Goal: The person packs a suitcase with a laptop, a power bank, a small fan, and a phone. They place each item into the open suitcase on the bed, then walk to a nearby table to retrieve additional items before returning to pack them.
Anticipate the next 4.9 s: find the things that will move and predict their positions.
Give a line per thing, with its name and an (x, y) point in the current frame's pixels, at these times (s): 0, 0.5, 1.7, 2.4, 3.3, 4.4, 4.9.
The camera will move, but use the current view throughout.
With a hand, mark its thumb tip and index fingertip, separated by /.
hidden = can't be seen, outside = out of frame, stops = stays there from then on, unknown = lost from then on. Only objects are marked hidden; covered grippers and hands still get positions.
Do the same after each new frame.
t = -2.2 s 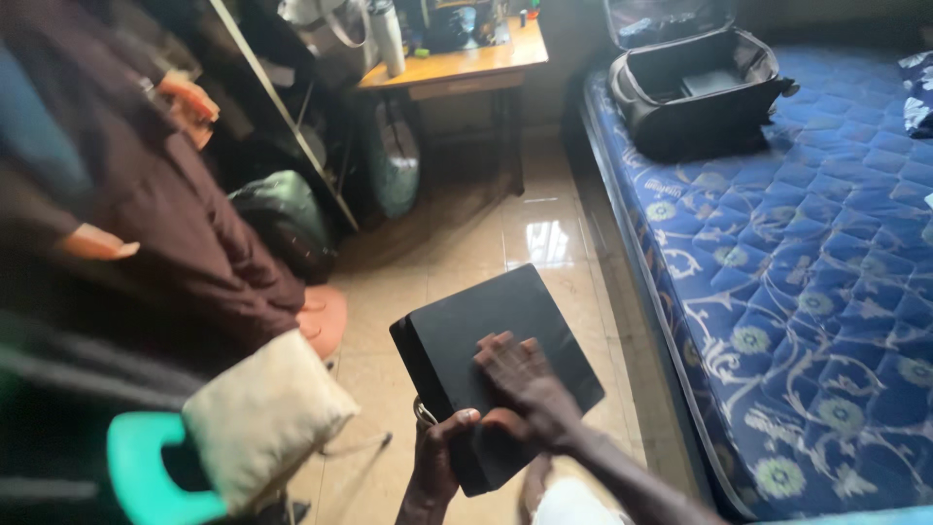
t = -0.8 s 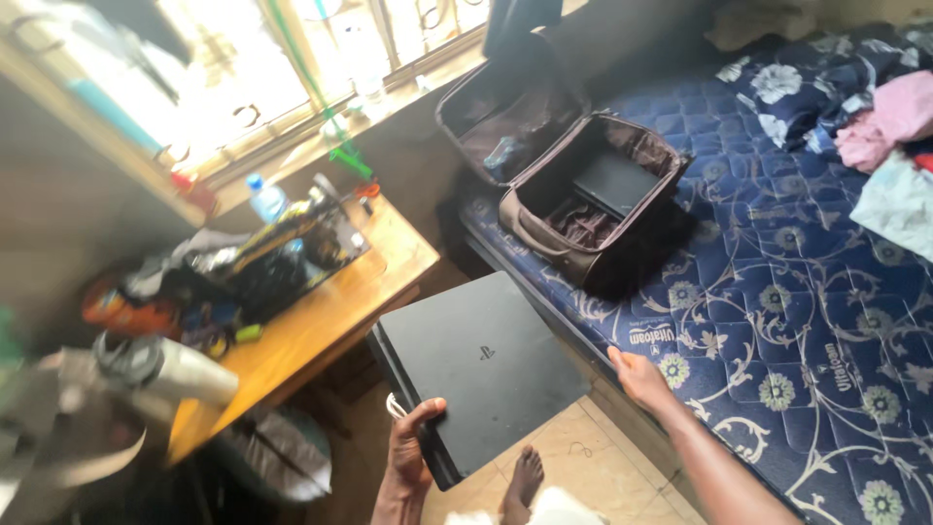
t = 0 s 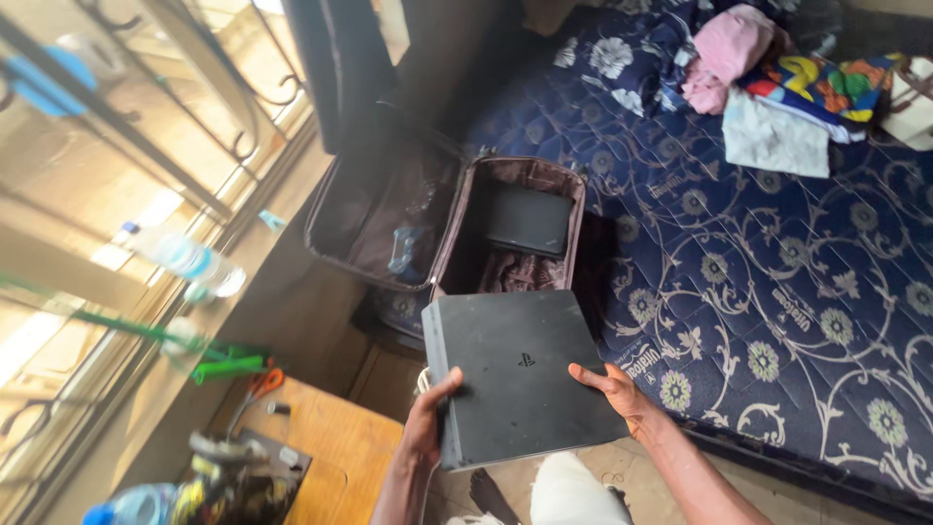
black PlayStation 4 console: (525, 375) (556, 312) (613, 256) (645, 299) (626, 293) stops
white charging cable: (423, 382) (471, 298) (552, 240) (601, 295) (647, 265) (706, 321) (651, 256)
left hand: (456, 379)/(473, 382) (496, 301)/(489, 310) (566, 259)/(554, 259) (606, 310)/(599, 312) (638, 277)/(645, 285) (626, 328)/(619, 320) (562, 254)/(558, 255)
right hand: (576, 371)/(574, 369) (596, 314)/(596, 326) (642, 268)/(665, 277) (675, 310)/(695, 308) (656, 281)/(647, 289) (704, 314)/(724, 326) (678, 268)/(683, 269)

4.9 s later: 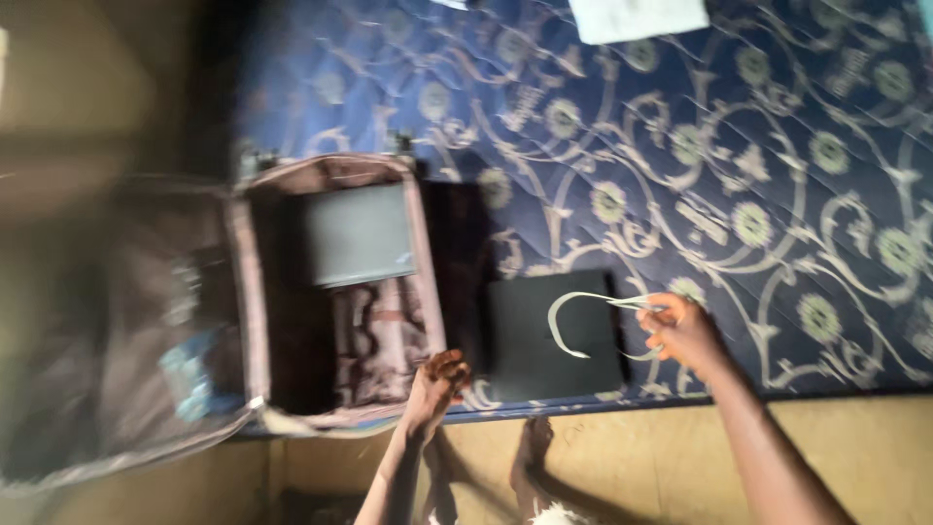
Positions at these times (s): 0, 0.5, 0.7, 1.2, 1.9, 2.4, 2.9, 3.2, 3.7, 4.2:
white charging cable: (598, 314) (587, 291) stops
black ThinkPad laptop: (350, 233) (350, 233) (350, 233) (380, 233) (378, 234) (511, 219) (514, 212) (526, 209) stops
black Dell laptop with sticker: hidden hidden hidden hidden hidden (358, 222) (358, 222) (358, 222) (358, 222) (379, 234)
left hand: (464, 373)/(459, 357) (356, 322)/(344, 313) (348, 293)/(331, 285) (338, 284)/(352, 289) (320, 283)/(331, 281) (453, 266)/(454, 265) (475, 261)/(463, 243) (453, 257)/(461, 249) (358, 312)/(359, 314) (372, 305)/(381, 300)
right hand: (643, 319)/(648, 305) (410, 307)/(425, 291) (417, 287)/(453, 261) (409, 250)/(447, 246) (440, 270)/(448, 260) (567, 237)/(588, 217) (561, 228)/(578, 203) (529, 224)/(536, 213) (420, 275)/(446, 280) (448, 259)/(483, 262)

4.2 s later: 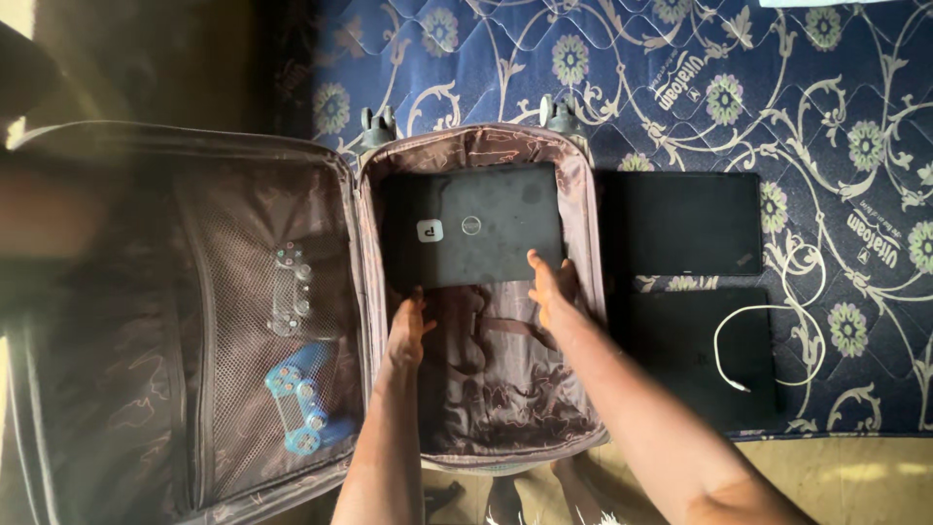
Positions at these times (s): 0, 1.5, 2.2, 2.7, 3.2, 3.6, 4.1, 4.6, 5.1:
black PlayStation 4 console: (700, 357) (700, 357) (700, 357) (700, 357) (784, 308) (791, 292) (871, 286) (585, 213) (495, 171)
white charging cable: (780, 318) (780, 318) (780, 318) (780, 318) (877, 251) (855, 185) stops
black Dell laptop with sticker: (471, 226) outside (757, 207) (765, 201) (728, 96) stops
left hand: (413, 296)/(418, 285) (604, 380)/(600, 359) (625, 281)/(612, 256) (630, 271)/(614, 253) (687, 319)/(647, 315) (719, 327)/(690, 327) (816, 323)/(761, 308) (486, 238)/(436, 231) (459, 206)/(421, 194)
right hand: (528, 251)/(564, 255) (885, 378)/(831, 324) (763, 241)/(773, 211) (781, 233)/(793, 203) (779, 349)/(776, 307) (808, 297)/(826, 276) (856, 286)/(855, 275) (627, 276)/(647, 213) (549, 212)/(562, 166)

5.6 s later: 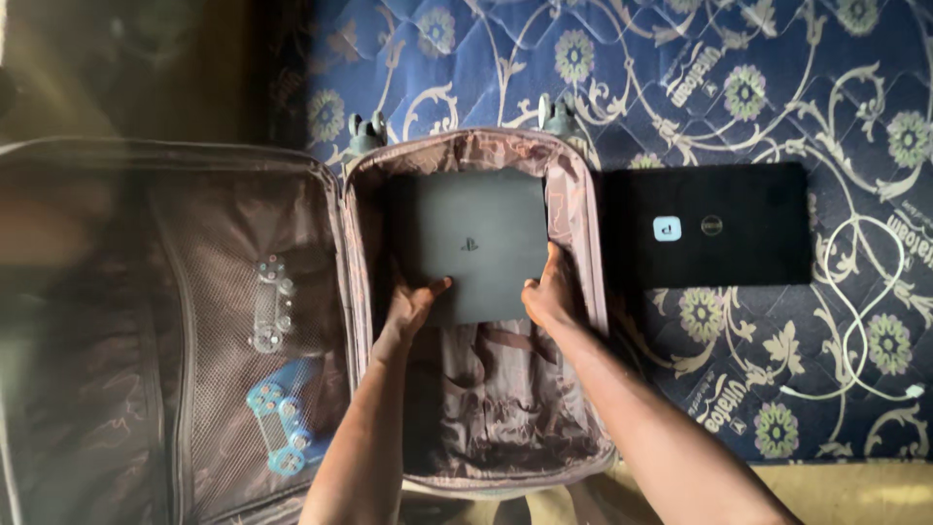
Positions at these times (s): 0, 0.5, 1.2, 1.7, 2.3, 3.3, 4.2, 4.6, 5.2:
black PlayStation 4 console: (469, 246) (495, 242) (430, 308) stops
black Dell laptop with sticker: (711, 226) (711, 226) (711, 226) (695, 249) (639, 336) (422, 221) (429, 229) (426, 265) (426, 265)
left hand: (450, 278)/(421, 246) (463, 321)/(427, 272) (619, 333)/(592, 296) (571, 298)/(553, 283) (431, 310)/(440, 283) (356, 275)/(367, 264) (385, 280)/(401, 314) (593, 354)/(591, 354) (587, 291)/(580, 275)
right hand: (532, 282)/(551, 241) (537, 295)/(578, 255) (732, 305)/(765, 281) (739, 310)/(747, 286) (691, 453)/(694, 380) (503, 278)/(545, 258) (486, 304)/(529, 273) (655, 371)/(646, 358) (725, 290)/(739, 278)

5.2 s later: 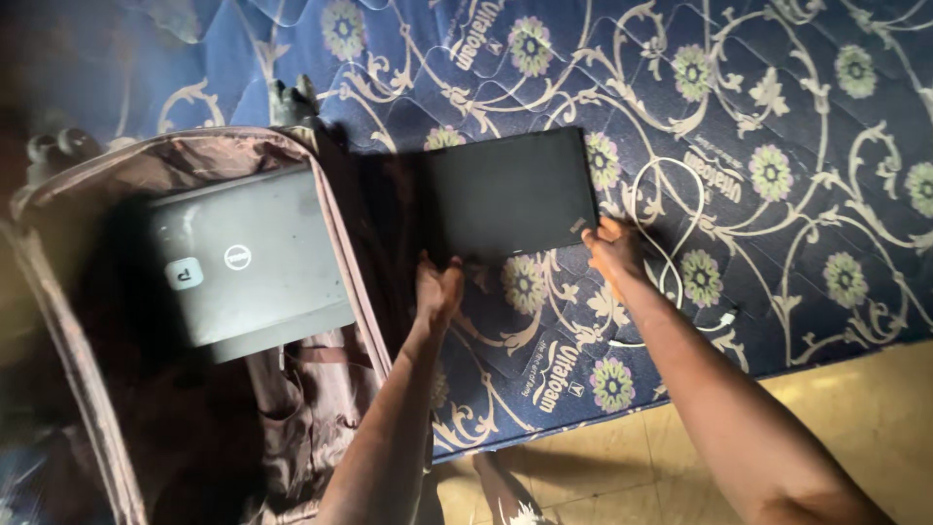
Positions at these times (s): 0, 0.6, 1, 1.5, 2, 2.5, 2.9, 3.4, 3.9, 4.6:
white charging cable: (669, 248) (669, 248) (669, 248) (669, 248) (669, 248) (669, 248) (669, 248) (659, 323) outside outside
black ThinkPad laptop: (509, 195) (472, 221) (215, 238) (221, 220) (238, 207) (211, 217) stops
left hand: (453, 261)/(445, 247) (366, 295)/(365, 265) (140, 311)/(173, 298) (146, 293)/(171, 281) (198, 288)/(217, 288) (158, 326)/(199, 351) (397, 465)/(405, 467) (591, 495)/(584, 479) outside unknown
right hand: (584, 234)/(599, 219) (586, 295)/(581, 276) (335, 307)/(355, 272) (341, 252)/(357, 227) (349, 265)/(374, 219) (287, 332)/(324, 275) (544, 422)/(538, 405) (617, 417)/(613, 397) outside outside

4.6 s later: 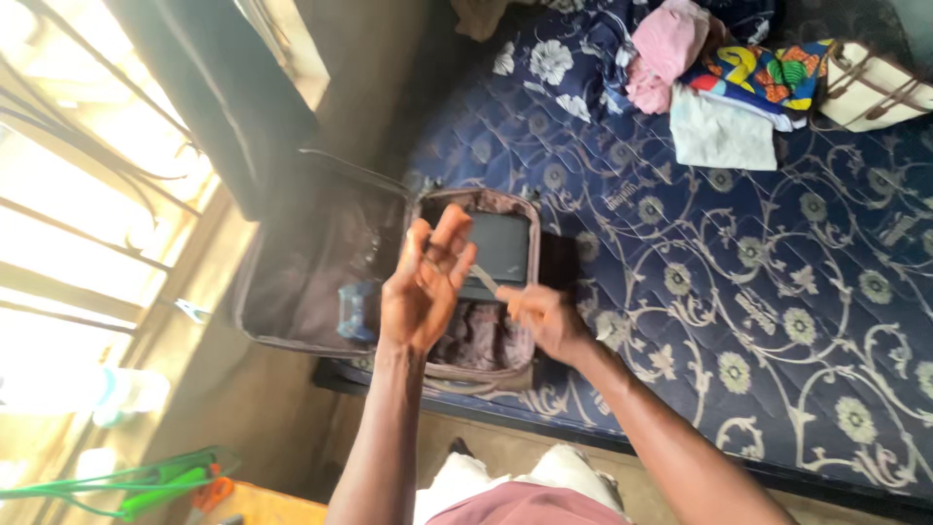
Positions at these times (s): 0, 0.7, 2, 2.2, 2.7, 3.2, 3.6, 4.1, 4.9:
white charging cable: (481, 274) (461, 284) (517, 290) (476, 278) (477, 292) (481, 318) (456, 327) (424, 293) (348, 334)
left hand: (414, 253)/(430, 236) (402, 264)/(415, 265) (509, 287)/(528, 296) (454, 275)/(467, 270) (468, 288)/(486, 298) (452, 279)/(473, 328) (427, 292)/(434, 320) (373, 361)/(352, 359) (316, 390)/(311, 376)
right hand: (515, 308)/(499, 298) (448, 288)/(442, 280) (526, 266)/(520, 266) (507, 267)/(494, 264) (492, 308)/(482, 306) (481, 311)/(470, 312) (452, 319)/(448, 318) (419, 278)/(410, 271) (338, 327)/(337, 330)

